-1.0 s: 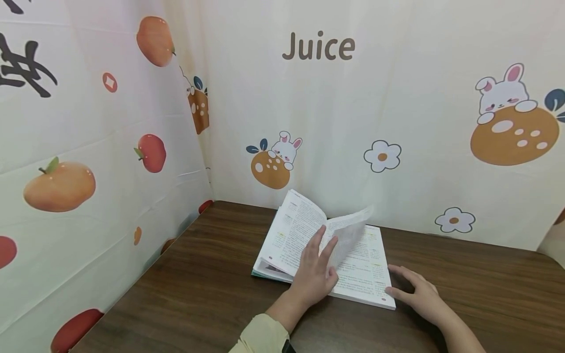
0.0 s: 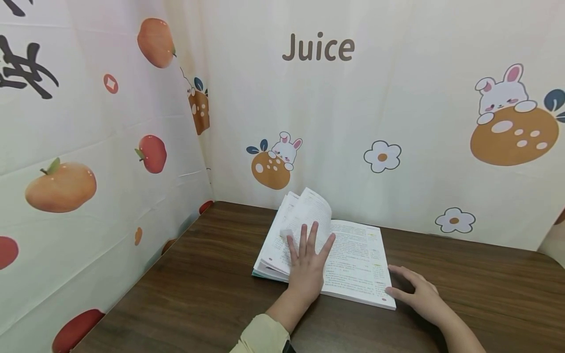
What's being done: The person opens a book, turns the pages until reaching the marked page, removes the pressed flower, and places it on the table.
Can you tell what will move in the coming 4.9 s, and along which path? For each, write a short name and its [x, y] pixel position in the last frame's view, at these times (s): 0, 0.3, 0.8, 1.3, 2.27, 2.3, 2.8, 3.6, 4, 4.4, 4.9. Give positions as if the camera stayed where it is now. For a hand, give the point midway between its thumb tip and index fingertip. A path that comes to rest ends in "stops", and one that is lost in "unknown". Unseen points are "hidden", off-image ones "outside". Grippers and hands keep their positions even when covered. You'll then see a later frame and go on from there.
left hand: [326, 251] [325, 253] [329, 263] [335, 267] [344, 277] stops

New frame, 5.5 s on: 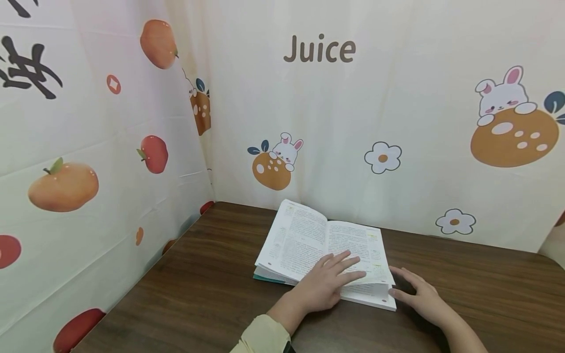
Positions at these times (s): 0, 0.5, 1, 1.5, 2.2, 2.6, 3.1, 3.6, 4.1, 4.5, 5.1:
left hand: [354, 283] [354, 283] [354, 281] [351, 275] [332, 254] [329, 254] [326, 265] [324, 267] [335, 268] [341, 276] [353, 284]

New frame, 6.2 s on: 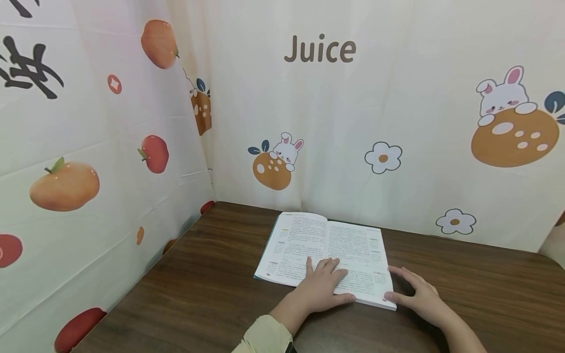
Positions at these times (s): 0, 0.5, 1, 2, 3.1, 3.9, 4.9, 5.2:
right hand: [390, 283] [388, 280] [396, 272] [390, 279] stops

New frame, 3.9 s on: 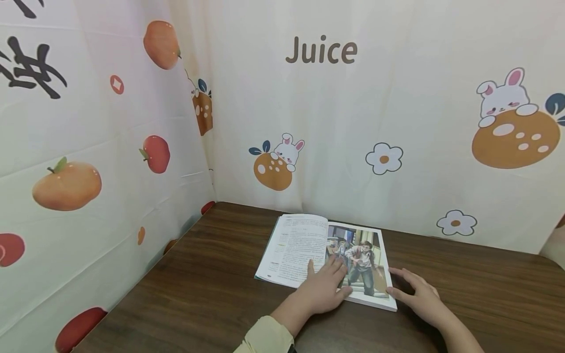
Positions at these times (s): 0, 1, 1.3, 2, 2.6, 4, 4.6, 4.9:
left hand: [351, 279] [357, 286] [356, 286] [349, 277] [337, 254] [331, 271] [343, 277] [353, 283]

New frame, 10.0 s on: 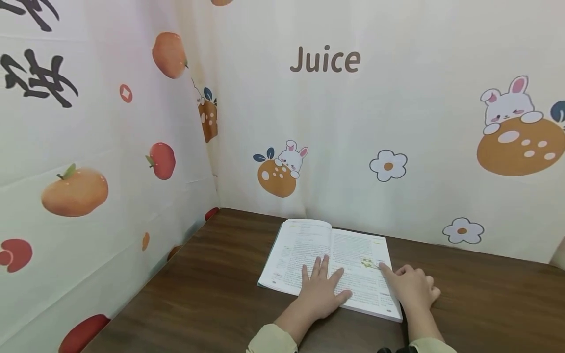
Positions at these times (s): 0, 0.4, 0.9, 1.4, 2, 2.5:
small yellow pressed flower: [368, 263] [368, 263] [382, 262] [390, 259] [429, 267] [425, 270]
right hand: [390, 273] [391, 273] [407, 269] [408, 269] [445, 278] unknown

